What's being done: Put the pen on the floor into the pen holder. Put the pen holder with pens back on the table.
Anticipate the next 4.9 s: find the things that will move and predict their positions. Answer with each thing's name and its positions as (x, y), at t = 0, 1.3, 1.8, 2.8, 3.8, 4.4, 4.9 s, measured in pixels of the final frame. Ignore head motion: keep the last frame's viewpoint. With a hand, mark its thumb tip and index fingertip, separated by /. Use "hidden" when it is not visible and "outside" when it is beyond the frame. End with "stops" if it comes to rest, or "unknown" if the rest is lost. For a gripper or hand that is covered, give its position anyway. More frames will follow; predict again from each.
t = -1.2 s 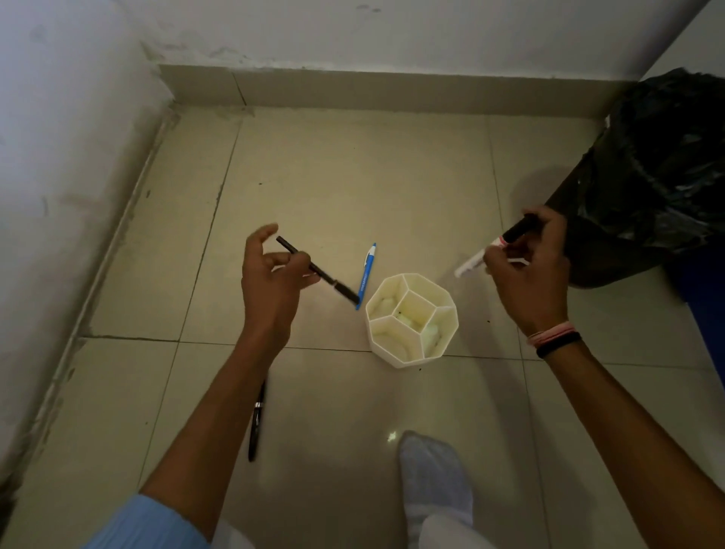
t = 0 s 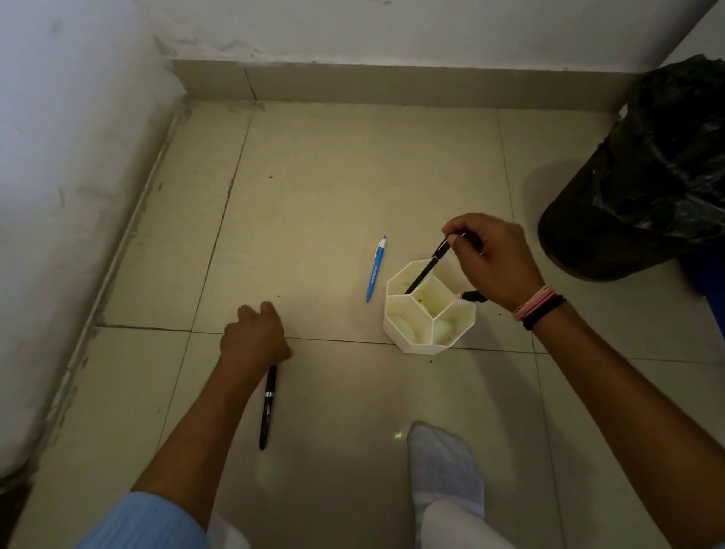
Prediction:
slim black pen: (428, 267) (411, 279) (411, 279) (411, 279) (417, 274) (480, 37) hidden
thick black pen with silver band: (267, 406) (267, 406) (267, 406) (267, 406) (398, 319) (446, 173) hidden
white marker with black cap: (467, 297) (467, 297) hidden hidden (469, 298) (683, 9) hidden
blue pen: (376, 269) (376, 269) (375, 270) (457, 308) (446, 335) (683, 62) hidden
cream octagonal pen holder: (429, 308) (429, 308) (429, 308) (429, 308) (429, 308) (539, 78) hidden
left hand: (288, 355)/(261, 319) (376, 292)/(370, 292) (342, 288)/(340, 288) (368, 268)/(374, 279) (378, 263)/(403, 282) outside/(459, 42) unknown
right hand: (453, 237)/(442, 234) (382, 236)/(391, 225) (377, 252)/(381, 241) (457, 315)/(454, 305) (504, 293)/(466, 293) outside/(608, 79) unknown

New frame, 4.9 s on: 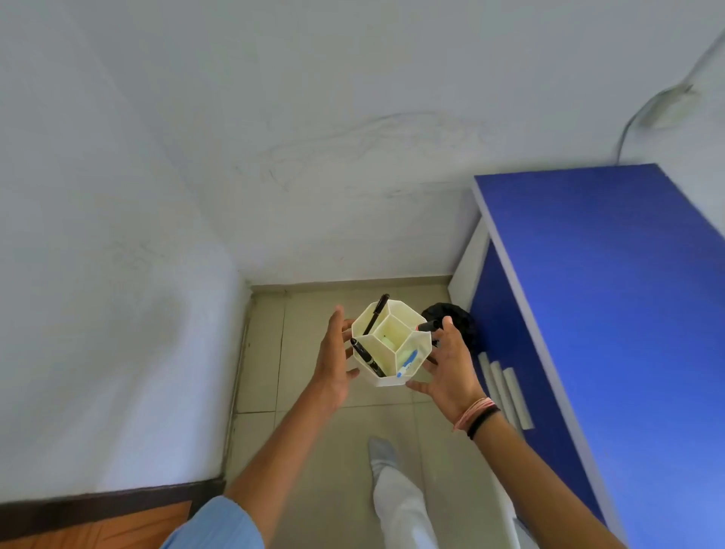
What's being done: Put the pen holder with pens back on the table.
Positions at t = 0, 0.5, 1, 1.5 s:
slim black pen: (375, 315) (464, 348) (630, 286) (631, 269)
thick black pen with silver band: (367, 358) (453, 407) (619, 319) (618, 291)
white marker with black cap: (424, 327) (539, 377) (696, 312) (684, 287)
blue pen: (408, 362) (535, 443) (703, 327) (685, 296)
cream octagonal pen holder: (391, 342) (483, 388) (640, 316) (636, 292)
left hand: (345, 313)/(366, 326) (441, 340)/(457, 360) (606, 263)/(612, 295) (608, 253)/(622, 277)
right hand: (444, 323)/(417, 332) (577, 371)/(534, 367) (718, 312)/(663, 314) (695, 293)/(657, 292)

